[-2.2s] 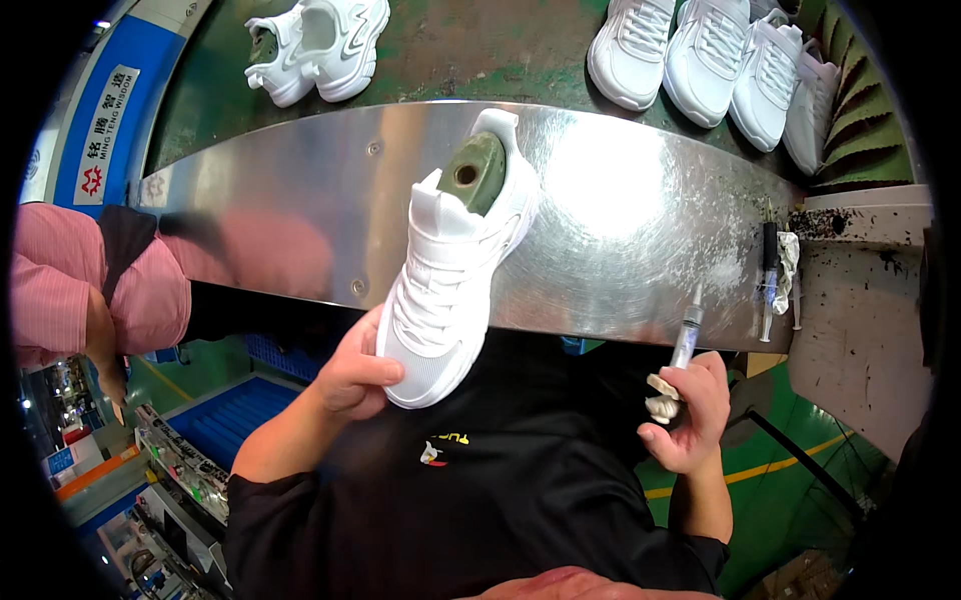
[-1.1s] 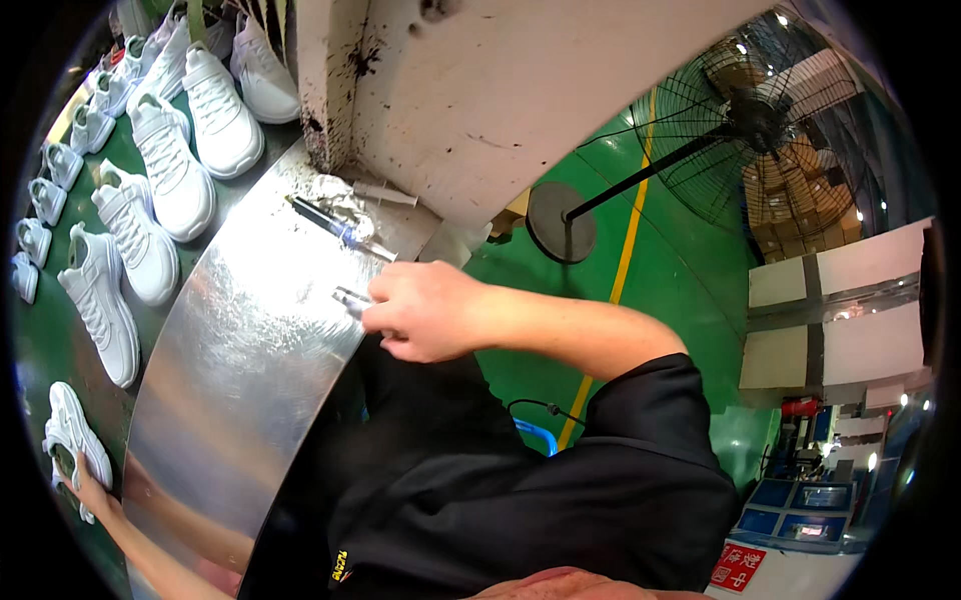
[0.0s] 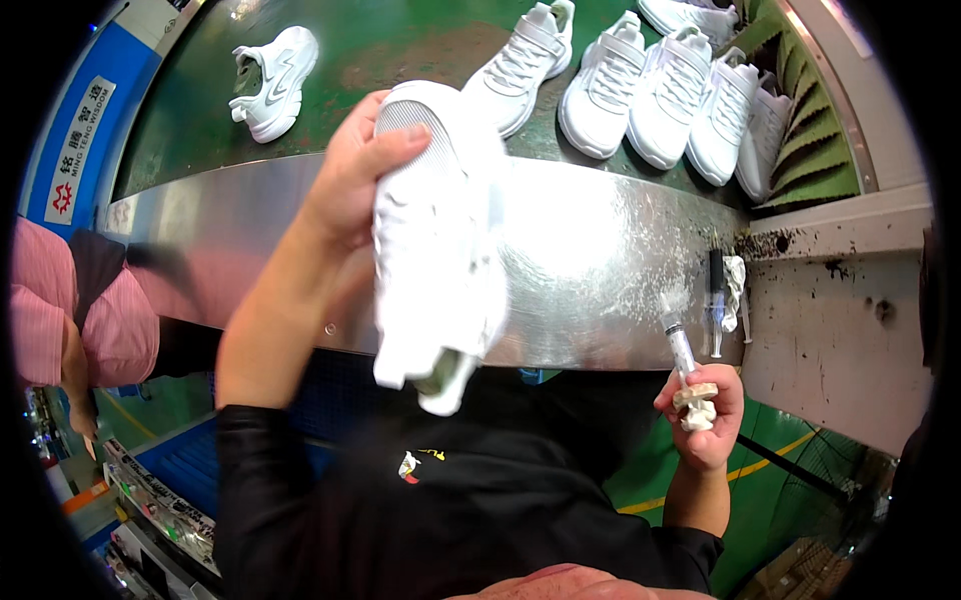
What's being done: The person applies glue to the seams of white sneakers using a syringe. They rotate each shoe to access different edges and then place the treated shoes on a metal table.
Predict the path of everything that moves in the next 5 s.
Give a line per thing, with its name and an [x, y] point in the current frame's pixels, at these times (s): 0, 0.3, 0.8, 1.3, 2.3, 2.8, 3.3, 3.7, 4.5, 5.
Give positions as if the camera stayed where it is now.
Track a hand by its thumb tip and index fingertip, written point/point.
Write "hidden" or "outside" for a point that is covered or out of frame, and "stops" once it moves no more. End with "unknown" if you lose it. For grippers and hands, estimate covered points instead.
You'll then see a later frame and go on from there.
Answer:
clear glue syringe with padded plunger: [682, 355] [659, 321] [589, 291] [568, 279] [584, 302] [576, 314] [572, 347] [578, 381] [563, 377] [531, 354]
white sneaker on green last: [440, 247] [458, 273] [461, 298] [461, 304] [445, 274] [440, 263] [443, 269] [442, 273] [409, 291] [396, 300]
left hand: [425, 133]/[438, 109] [422, 212]/[436, 136] [439, 299]/[457, 179] [437, 313]/[456, 188] [400, 225]/[416, 141] [386, 192]/[419, 154] [375, 167]/[417, 148] [364, 144]/[421, 131] [315, 197]/[362, 193] [284, 332]/[294, 294]
right hand: [699, 453]/[691, 374] [782, 460]/[704, 359] [783, 421]/[656, 316] [781, 401]/[635, 298] [712, 431]/[614, 340] [686, 426]/[605, 352] [661, 445]/[595, 382] [655, 465]/[601, 412] [601, 471]/[576, 411] [534, 447]/[540, 394]

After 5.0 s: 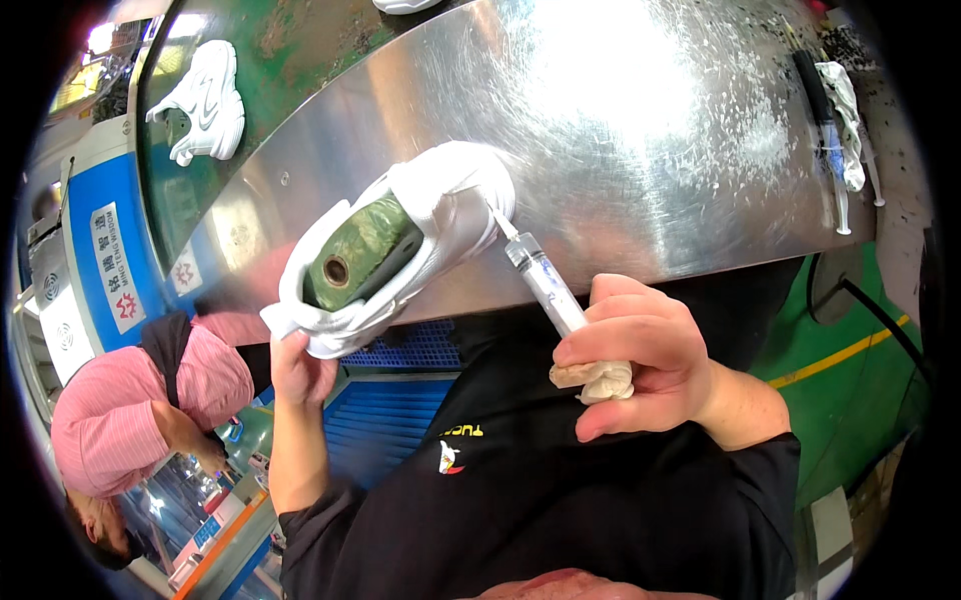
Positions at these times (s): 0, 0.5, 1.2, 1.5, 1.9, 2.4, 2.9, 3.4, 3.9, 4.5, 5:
clear glue syringe with padded plunger: [551, 291] [549, 299] [520, 352] [552, 400] [660, 492] [705, 490] [683, 461] [693, 474] [756, 252] [588, 290] [540, 265]
white sneaker on green last: [398, 247] [418, 267] [411, 283] [408, 286] [456, 280] [493, 270] [487, 230] [474, 225] [394, 271] [395, 277] [402, 281]
left hand: [302, 330]/[309, 281] [399, 402]/[420, 322] [447, 420]/[494, 324] [460, 424]/[521, 340] [530, 405]/[578, 345] [595, 361]/[648, 296] [610, 337]/[656, 284] [605, 354]/[651, 296] [319, 357]/[343, 310] [317, 362]/[330, 317] [309, 360]/[327, 320]
right hand: [573, 433]/[567, 359] [566, 447]/[560, 372] [546, 501]/[525, 430] [580, 546]/[558, 471] outside/[643, 570] outside/[661, 554] [623, 507]/[638, 501] [620, 518]/[644, 515] [717, 384]/[756, 275] [746, 438]/[633, 334] [683, 417]/[579, 316]

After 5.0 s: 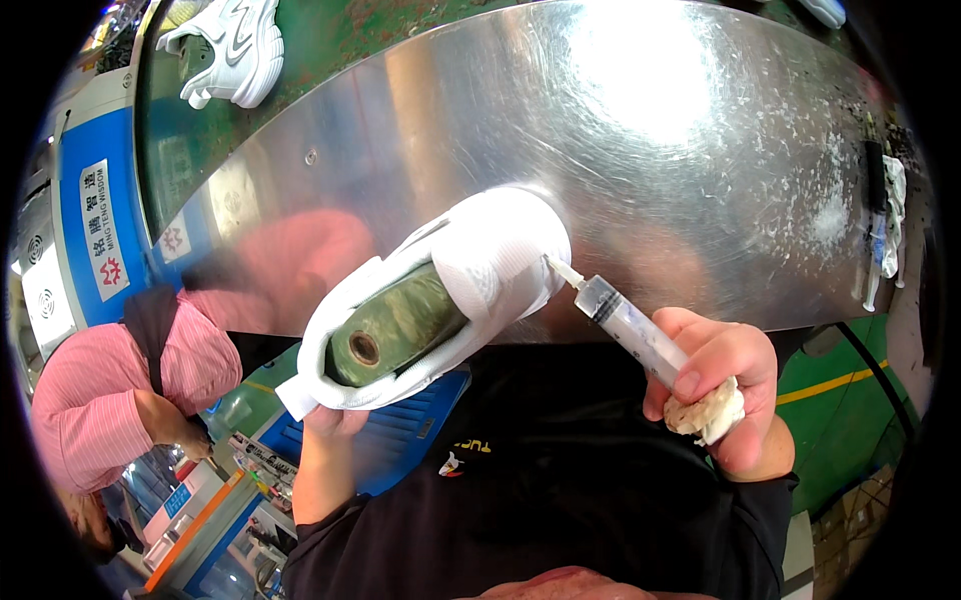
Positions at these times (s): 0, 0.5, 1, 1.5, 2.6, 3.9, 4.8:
clear glue syringe with padded plunger: [637, 333] [669, 344] [836, 213] [827, 210] [819, 296] outside outside
white sneaker on green last: [435, 297] [438, 298] [328, 0] outside stops
white sneaker on green last: [228, 49] [228, 49] [228, 49] [228, 49] [339, 161] [357, 385] [353, 381]
left hand: [315, 370]/[337, 325] [326, 373]/[341, 326] [256, 163]/[282, 103] outside [339, 296]/[248, 225] [296, 365]/[273, 117] [295, 371]/[273, 117]
right hand: [748, 498]/[669, 392] [765, 523]/[714, 418] [803, 343]/[817, 234] [770, 312]/[809, 241] [765, 377]/[802, 322] unknown

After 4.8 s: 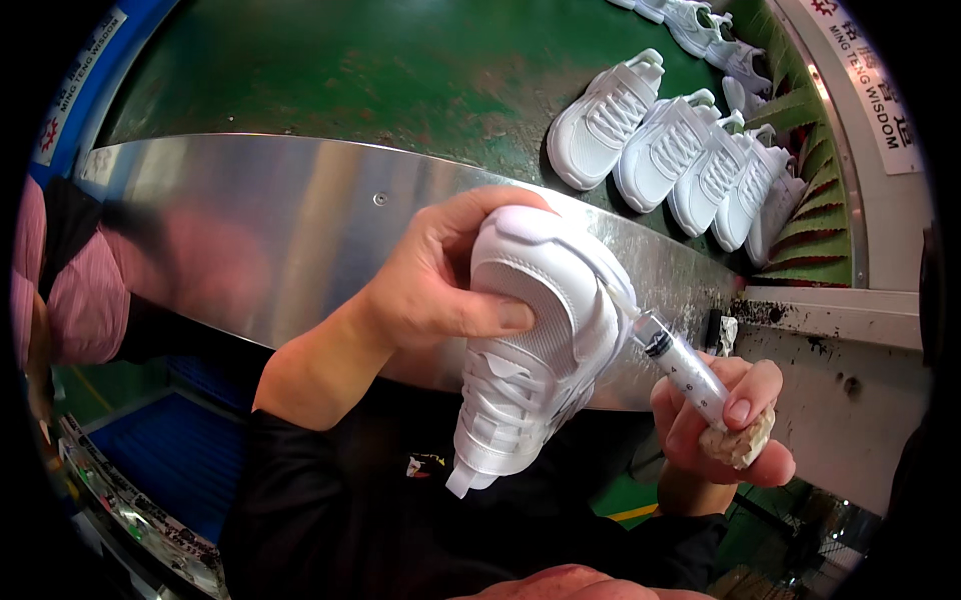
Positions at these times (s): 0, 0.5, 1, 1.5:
clear glue syringe with padded plunger: [686, 372] [651, 374] [626, 383] [610, 396]
white sneaker on green last: [541, 345] [528, 322] [539, 311] [545, 310]
left hand: [519, 330]/[549, 214] [489, 258]/[511, 170] [473, 217]/[509, 181] [464, 187]/[510, 175]
right hand: [790, 485]/[731, 411] [719, 489]/[674, 418] [685, 487]/[645, 424] [642, 500]/[624, 435]

